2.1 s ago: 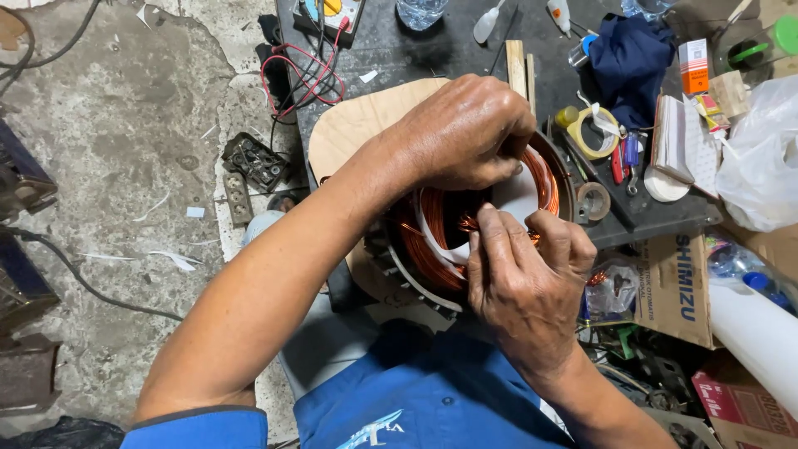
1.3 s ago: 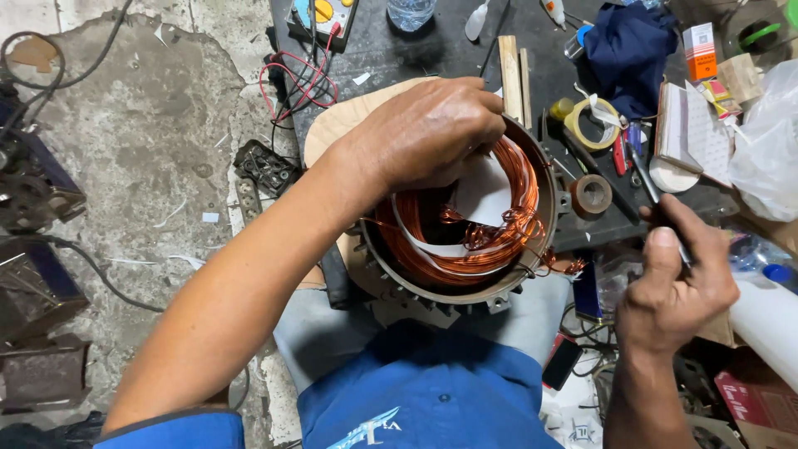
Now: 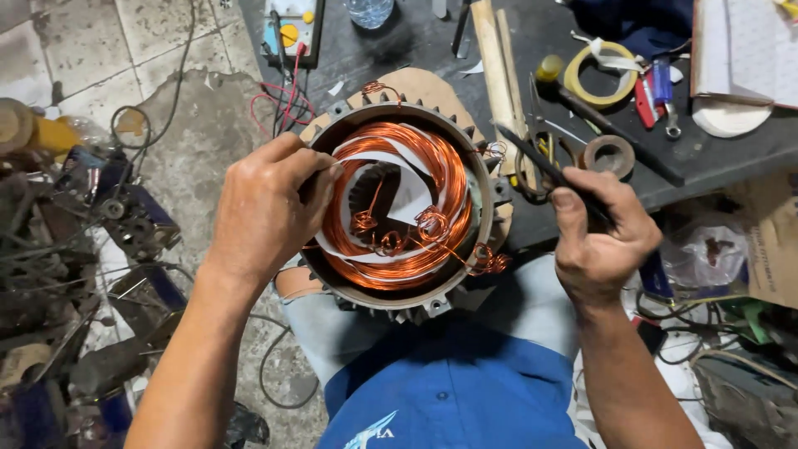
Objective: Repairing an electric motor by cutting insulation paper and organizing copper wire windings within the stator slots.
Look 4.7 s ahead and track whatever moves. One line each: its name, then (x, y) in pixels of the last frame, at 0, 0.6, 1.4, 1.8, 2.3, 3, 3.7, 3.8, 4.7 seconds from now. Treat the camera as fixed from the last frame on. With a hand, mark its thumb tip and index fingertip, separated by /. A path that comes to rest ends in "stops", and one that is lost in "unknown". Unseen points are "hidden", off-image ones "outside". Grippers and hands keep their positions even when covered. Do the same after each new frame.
white insulation paper sheet: (405, 193) (391, 202) (382, 203) (380, 201) (381, 197) (378, 193) (374, 208) (375, 208) (383, 197)
thin black rod tool: (549, 168) (392, 190) (363, 193) (358, 186) (352, 191) (332, 192) (318, 185) (318, 190) (433, 148)
left hand: (331, 166)/(328, 173) (330, 162)/(309, 189) (331, 164)/(320, 176) (332, 164)/(306, 191) (333, 161)/(307, 188) (331, 162)/(309, 185) stops
right hand: (565, 188)/(571, 174) (408, 215)/(406, 191) (396, 209)/(401, 193) (388, 201)/(406, 203) (387, 209)/(383, 192) (380, 206)/(368, 194) (372, 198)/(365, 181) (375, 204)/(363, 185) (507, 150)/(505, 127)

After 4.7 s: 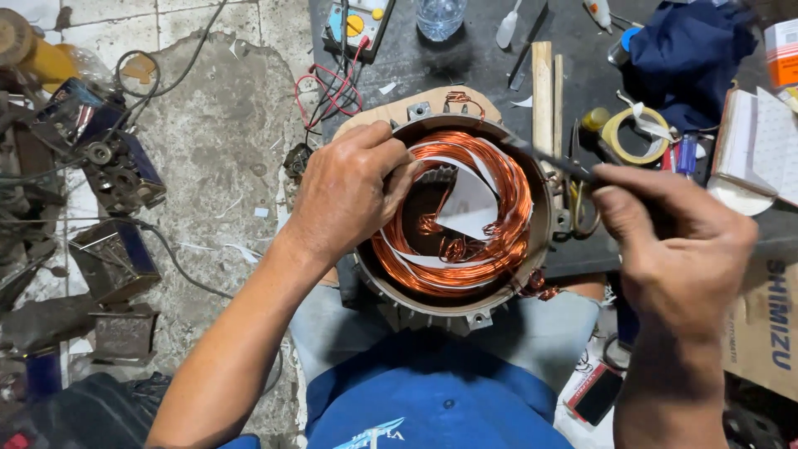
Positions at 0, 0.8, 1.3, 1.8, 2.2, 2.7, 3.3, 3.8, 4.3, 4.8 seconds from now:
white insulation paper sheet: (466, 203) (466, 201) (460, 178) (436, 89) (507, 171) (542, 189) (585, 243) (588, 251) (577, 259) (577, 266)
thin black rod tool: (571, 168) (593, 195) (615, 185) (612, 178) stops
large metal scissors: (580, 200) (580, 200) (580, 200) (580, 200) (591, 213) (625, 299) (659, 353) (647, 348) stops
left hand: (421, 161)/(394, 171) (429, 156)/(423, 168) (403, 147)/(402, 151) (368, 79)/(372, 80) (487, 135)/(488, 137) (538, 155)/(537, 157) (595, 213)/(586, 211) (592, 225)/(584, 227) (588, 233)/(585, 234) (602, 238)/(580, 236)
right hand: (605, 185)/(608, 164) (594, 232)/(583, 207) (607, 227)/(606, 194) (574, 220)/(582, 199) (581, 240)/(603, 210) (574, 314)/(583, 304) (604, 350)/(591, 350) (589, 342)/(608, 359) stops

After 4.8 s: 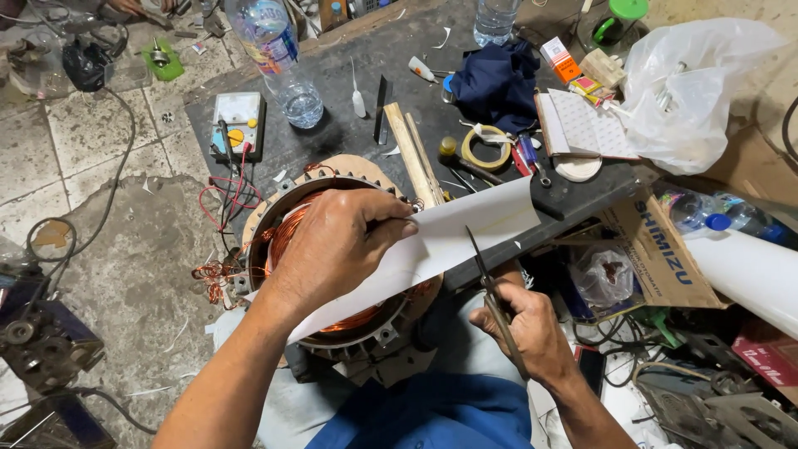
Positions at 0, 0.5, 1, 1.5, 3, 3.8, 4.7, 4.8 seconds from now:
white insulation paper sheet: (411, 253) (411, 265) (406, 276) (398, 274) (430, 214) (421, 232) stops
large metal scissors: (491, 297) (491, 298) (488, 293) (485, 276) (562, 316) (536, 313) (544, 318) (545, 318)
left hand: (416, 227)/(407, 231) (423, 231)/(397, 244) (430, 238)/(403, 250) (414, 232)/(422, 233) (518, 228)/(508, 222) (510, 234)/(499, 224) (534, 266)/(519, 257) (529, 280)/(517, 255)
right hand: (469, 314)/(500, 326) (469, 312)/(491, 325) (461, 302)/(481, 313) (455, 275)/(481, 301) (534, 319)/(548, 326) (508, 314)/(547, 335) (520, 302)/(541, 331) (522, 302)/(543, 334)

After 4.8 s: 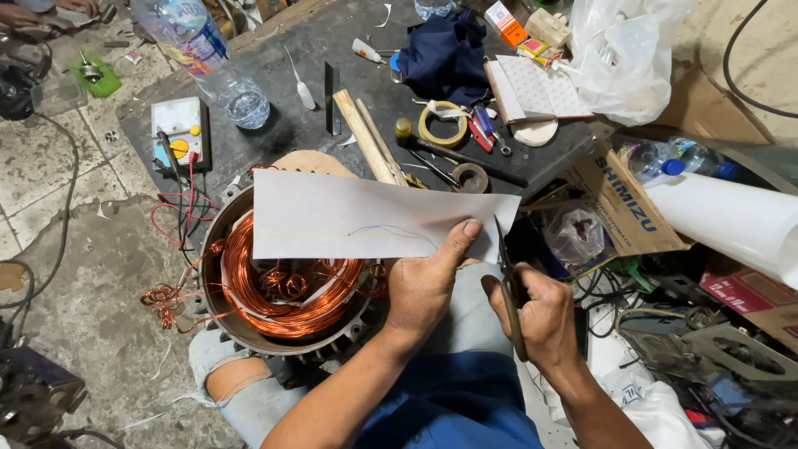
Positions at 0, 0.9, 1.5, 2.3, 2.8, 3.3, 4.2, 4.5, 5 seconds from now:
white insulation paper sheet: (378, 220) (404, 203) (420, 183) (437, 199) (447, 216) (466, 225) (473, 260) stops
large metal scissors: (509, 284) (523, 286) (525, 288) (520, 286) (518, 290) (542, 277) (516, 287) stops
left hand: (486, 249)/(472, 227) (497, 273)/(463, 263) (483, 238)/(466, 244) (489, 258)/(481, 267) (503, 261)/(489, 275) (496, 272)/(486, 288) (476, 240)/(469, 269) (473, 242)/(475, 253) (480, 249)/(475, 273)
right hand: (485, 273)/(509, 301) (502, 278)/(519, 299) (514, 291)/(528, 312) (503, 292)/(524, 310) (509, 296)/(521, 310) (505, 292)/(509, 306) (480, 304)/(531, 312) stops

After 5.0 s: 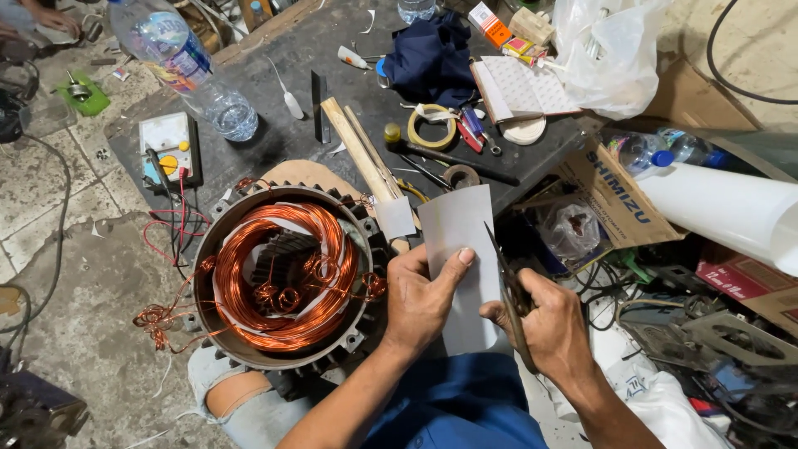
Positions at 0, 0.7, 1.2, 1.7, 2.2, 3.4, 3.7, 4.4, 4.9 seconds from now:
white insulation paper sheet: (465, 268) (470, 289) (396, 307) (317, 332) (337, 339) (309, 383) (310, 388) (313, 399) (310, 298)
large metal scissors: (509, 289) (520, 296) (472, 298) (404, 313) (408, 315) (412, 327) (415, 324) (444, 328) (432, 287)
left hand: (469, 252)/(466, 277) (475, 272)/(454, 310) (399, 290)/(410, 293) (314, 309)/(326, 324) (340, 315)/(345, 335) (334, 349)/(302, 383) (341, 359)/(333, 375) (361, 366)/(360, 371) (315, 268)/(315, 279)
right hand: (475, 308)/(525, 311) (493, 317)/(519, 318) (440, 331)/(484, 327) (374, 352)/(438, 332) (378, 347)/(438, 327) (384, 366)/(441, 339) (388, 366)/(448, 337) (417, 366)/(468, 344) (412, 317)/(419, 318)

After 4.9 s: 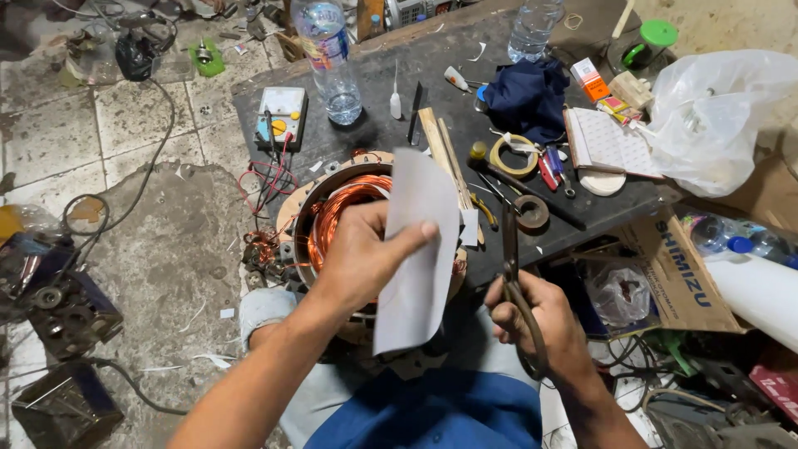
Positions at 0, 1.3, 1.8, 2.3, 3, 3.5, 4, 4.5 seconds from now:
white insulation paper sheet: (418, 252) (326, 104) (272, 116) (262, 120) (252, 122) (239, 126) (271, 124) (300, 124)
large metal scissors: (512, 282) (454, 249) (409, 277) (411, 278) (416, 283) (415, 283) (416, 278) (417, 270)
left hand: (432, 228)/(425, 238) (352, 216)/(329, 191) (351, 223)/(349, 211) (351, 228)/(349, 224) (348, 230)/(352, 226) (344, 228)/(348, 225) (361, 231)/(363, 230) (376, 235)/(376, 238)
right hand: (488, 302)/(490, 307) (431, 278)/(425, 275) (376, 308)/(424, 295) (378, 311)/(425, 296) (381, 327)/(434, 303) (381, 318)/(439, 307) (384, 312)/(440, 301) (388, 303)/(417, 306)

